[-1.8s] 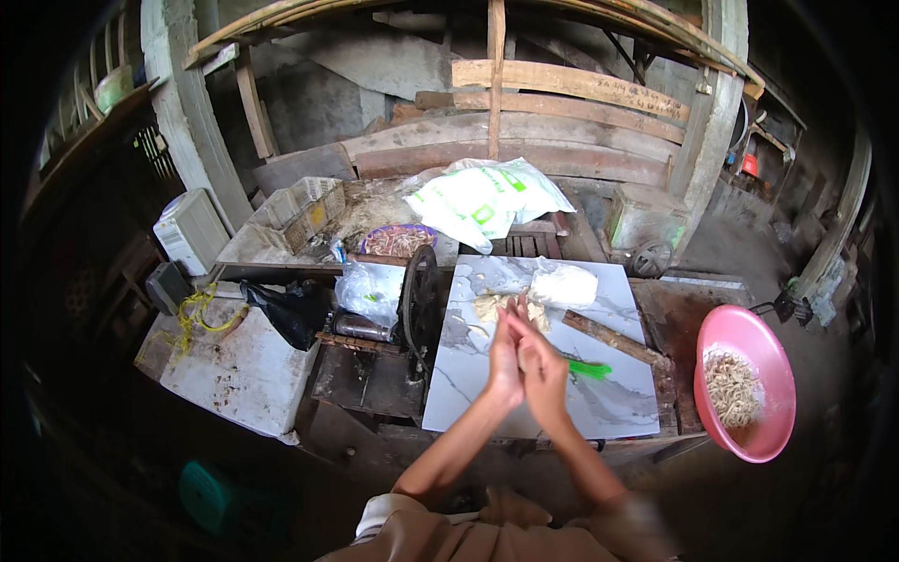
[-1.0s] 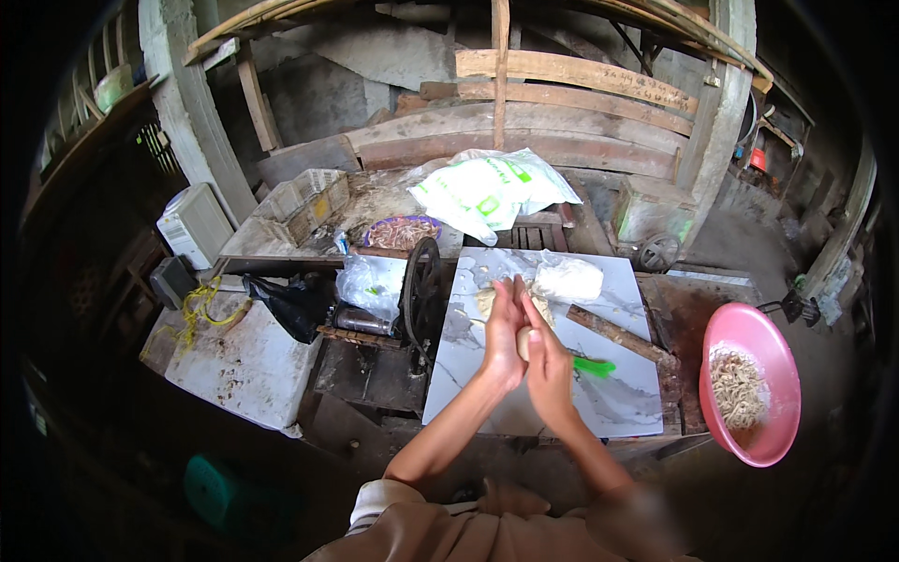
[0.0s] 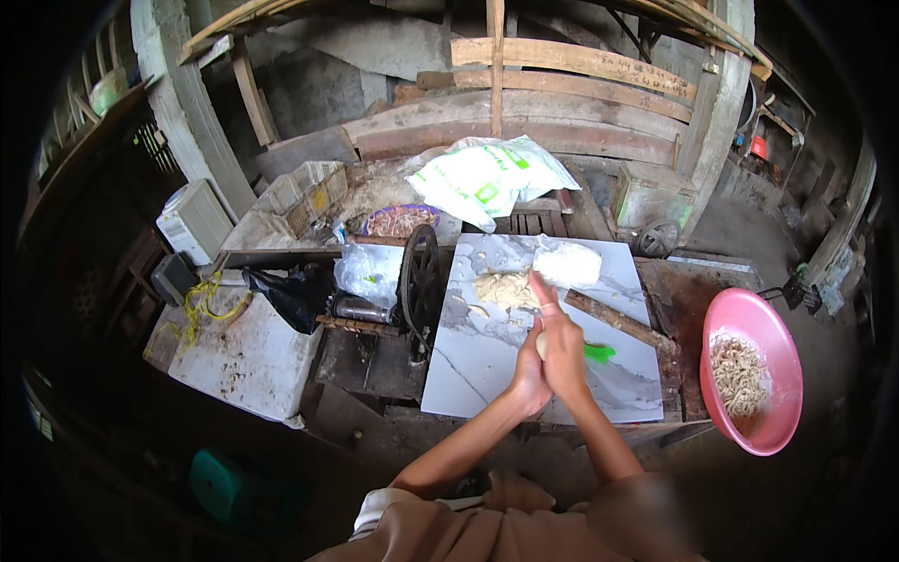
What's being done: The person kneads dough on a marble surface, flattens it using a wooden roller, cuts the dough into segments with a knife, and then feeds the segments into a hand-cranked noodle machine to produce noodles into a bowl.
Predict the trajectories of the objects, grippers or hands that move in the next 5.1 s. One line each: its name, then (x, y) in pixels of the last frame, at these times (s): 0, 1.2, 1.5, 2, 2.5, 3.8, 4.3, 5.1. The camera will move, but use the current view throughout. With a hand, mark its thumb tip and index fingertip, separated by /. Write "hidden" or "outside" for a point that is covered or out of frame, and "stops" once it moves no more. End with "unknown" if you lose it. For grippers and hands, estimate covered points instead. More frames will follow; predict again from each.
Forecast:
small dough piece: (542, 344) (517, 369) (517, 368) (516, 365) (515, 363) (515, 363) (511, 364) (506, 366)
wooden rolling pin: (621, 320) (621, 320) (621, 320) (621, 320) (621, 320) (585, 351) (590, 357) (582, 373)
green-handled knife: (590, 350) (590, 350) (590, 350) (590, 350) (588, 353) (638, 346) stops
left hand: (533, 312)/(555, 307) (506, 397)/(510, 360) (511, 400)/(516, 365) (507, 397)/(511, 362) (583, 372)/(583, 342) (526, 322)/(519, 325) (524, 380)/(529, 362) (513, 376)/(521, 366)
right hand: (547, 309)/(535, 281) (527, 383)/(526, 352) (524, 397)/(523, 365) (527, 388)/(527, 359) (590, 360)/(589, 345) (567, 361)/(570, 336) (554, 359)/(557, 329) (543, 373)/(546, 346)

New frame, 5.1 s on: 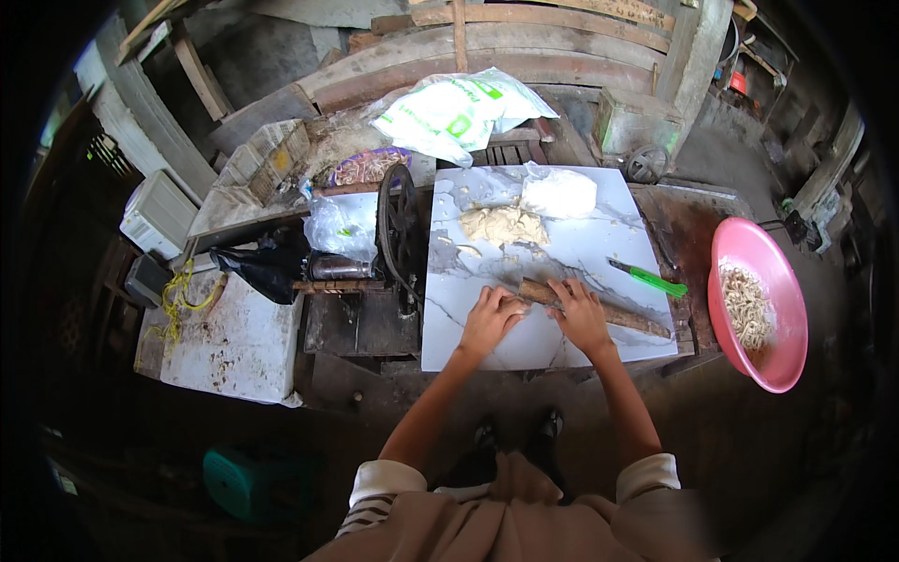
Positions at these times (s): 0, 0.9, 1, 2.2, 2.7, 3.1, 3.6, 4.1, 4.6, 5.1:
wooden rolling pin: (594, 309) (596, 301) (598, 302) (560, 310) (560, 312) (557, 296) (557, 301) (560, 310) (559, 300) (558, 294)
left hand: (520, 318)/(527, 306) (530, 302)/(523, 290) (528, 302)/(520, 289) (489, 266)/(462, 248) (482, 283)/(459, 258) (479, 266)/(460, 237) (482, 277)/(466, 247) (482, 293)/(468, 261) (493, 289)/(471, 260) (491, 257)/(457, 236)
right hand: (552, 312)/(553, 282) (553, 299)/(558, 272) (554, 301)/(559, 273) (515, 288)/(518, 265) (518, 289)/(525, 257) unknown

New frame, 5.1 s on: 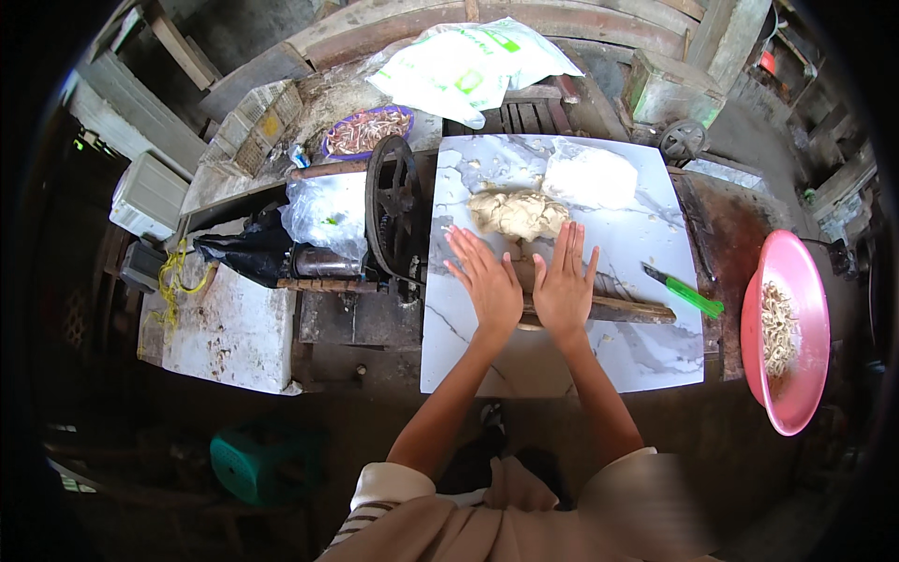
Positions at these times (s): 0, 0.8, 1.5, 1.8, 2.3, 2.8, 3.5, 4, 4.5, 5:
wooden rolling pin: (584, 308) (592, 336) (593, 302) (595, 319) (598, 332) (594, 306) (598, 326) (591, 292) (595, 298) (586, 309)
left hand: (506, 253)/(466, 228) (488, 293)/(450, 271) (506, 235)/(467, 216) (512, 281)/(474, 261) (513, 301)/(479, 276) (511, 271)/(472, 254) (513, 302)/(476, 279) (507, 249)/(473, 228) (498, 274)/(480, 253) (482, 271)/(455, 257)
right hand: (540, 255)/(572, 225) (564, 345)/(564, 319) (557, 262)/(574, 227) (554, 310)/(573, 273) (551, 325)/(568, 290) (547, 295)/(568, 259) (544, 321)/(563, 287) (548, 266)/(559, 236) (559, 282)/(571, 286) (529, 285)/(531, 254)

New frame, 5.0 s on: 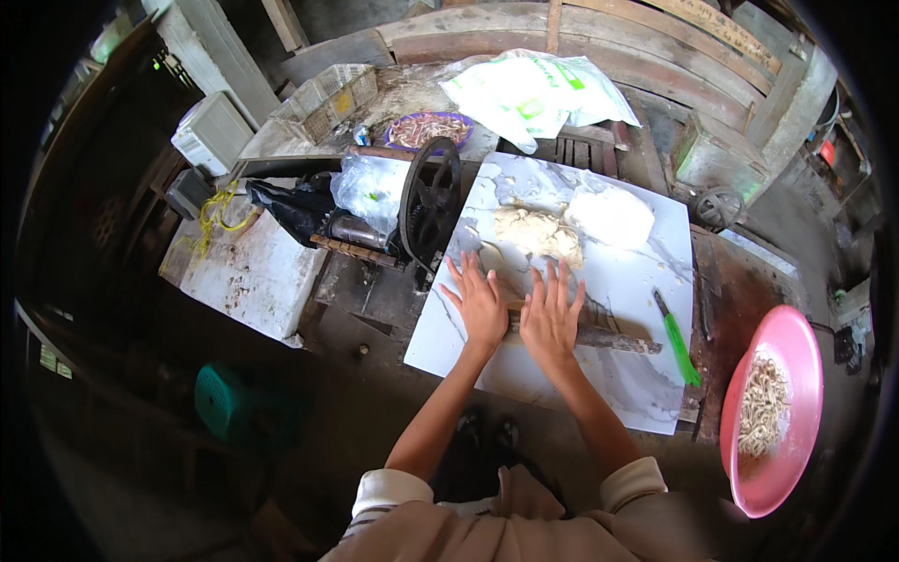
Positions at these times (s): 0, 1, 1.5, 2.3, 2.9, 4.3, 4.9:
wooden rolling pin: (576, 333) (573, 332) (569, 319) (572, 312) (565, 316) (569, 309) (565, 352)
left hand: (490, 273)/(471, 255) (484, 303)/(456, 281) (485, 288)/(456, 261) (486, 308)/(461, 273) (475, 282)/(453, 258) (488, 268)/(480, 234) (491, 323)/(490, 293)
right hand: (529, 297)/(537, 269) (520, 324)/(530, 316) (518, 303)/(525, 296) (520, 324)/(534, 300) (514, 307)/(529, 274) (522, 281)/(534, 252) (514, 350)/(526, 323)

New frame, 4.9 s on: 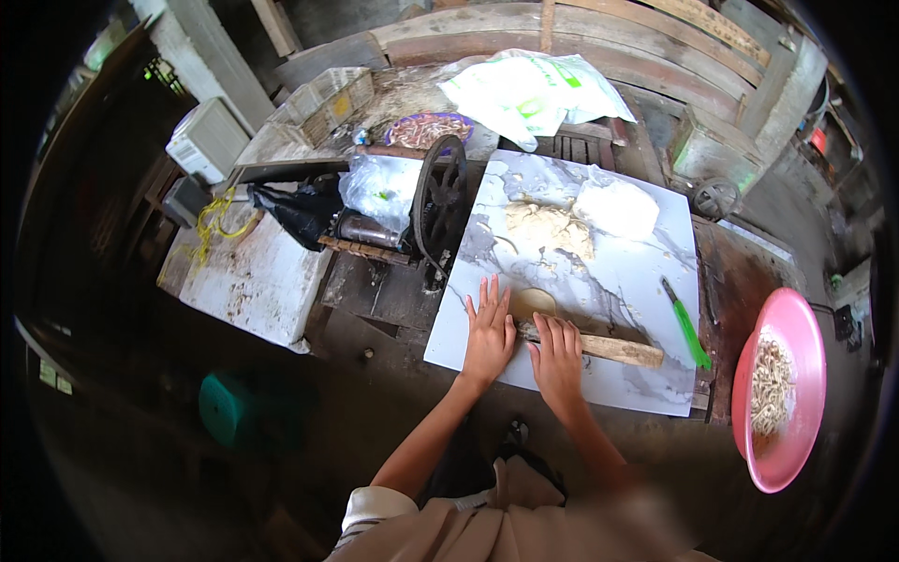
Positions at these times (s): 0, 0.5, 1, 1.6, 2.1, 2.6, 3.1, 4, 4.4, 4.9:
wooden rolling pin: (582, 343) (595, 324) (585, 338) (588, 329) (590, 327) (586, 335) (581, 323) (583, 292) (581, 292) (585, 314)
left hand: (507, 318)/(505, 289) (542, 265)/(537, 223) (535, 293)/(525, 254) (539, 283)/(534, 246) (536, 309)/(530, 272) (528, 323)/(525, 287) (505, 311)/(501, 297) (495, 240)/(487, 234) (497, 240)/(490, 235) (508, 283)/(513, 283)
right hand: (532, 343)/(542, 316) (575, 274)/(589, 269) (553, 302)/(580, 285) (562, 289)/(588, 273) (558, 305)/(578, 287) (539, 324)/(567, 297) (546, 323)/(559, 311) (532, 248)/(539, 248) (531, 245)/(542, 246) (536, 303)/(548, 301)

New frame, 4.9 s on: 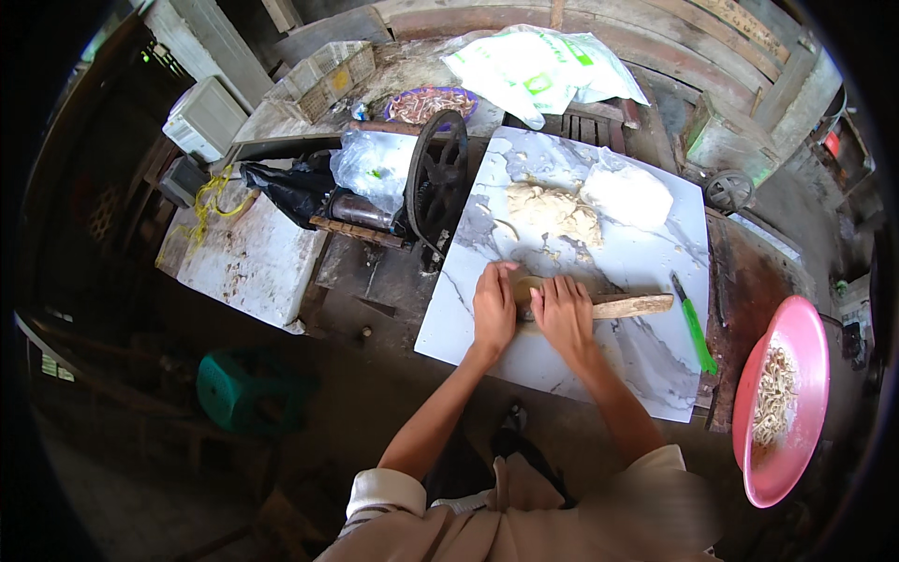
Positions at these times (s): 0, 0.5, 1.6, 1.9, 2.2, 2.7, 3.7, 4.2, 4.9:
wooden rolling pin: (586, 308) (594, 291) (593, 309) (597, 317) (597, 309) (593, 312) (593, 328) (596, 324) (593, 314)
left hand: (504, 271)/(510, 270) (503, 244)/(501, 234) (513, 284)/(498, 251) (532, 276)/(511, 250) (516, 243)/(483, 224) (505, 247)/(470, 225) (511, 286)/(483, 258) (522, 284)/(495, 255) (543, 263)/(534, 231)
right hand: (534, 292)/(547, 291) (543, 265)/(551, 253) (539, 308)/(548, 278) (547, 284)/(550, 276) (543, 264)/(552, 254) (535, 262)/(546, 246) (560, 305)/(568, 281) (569, 292)/(578, 278) (575, 273)/(591, 266)

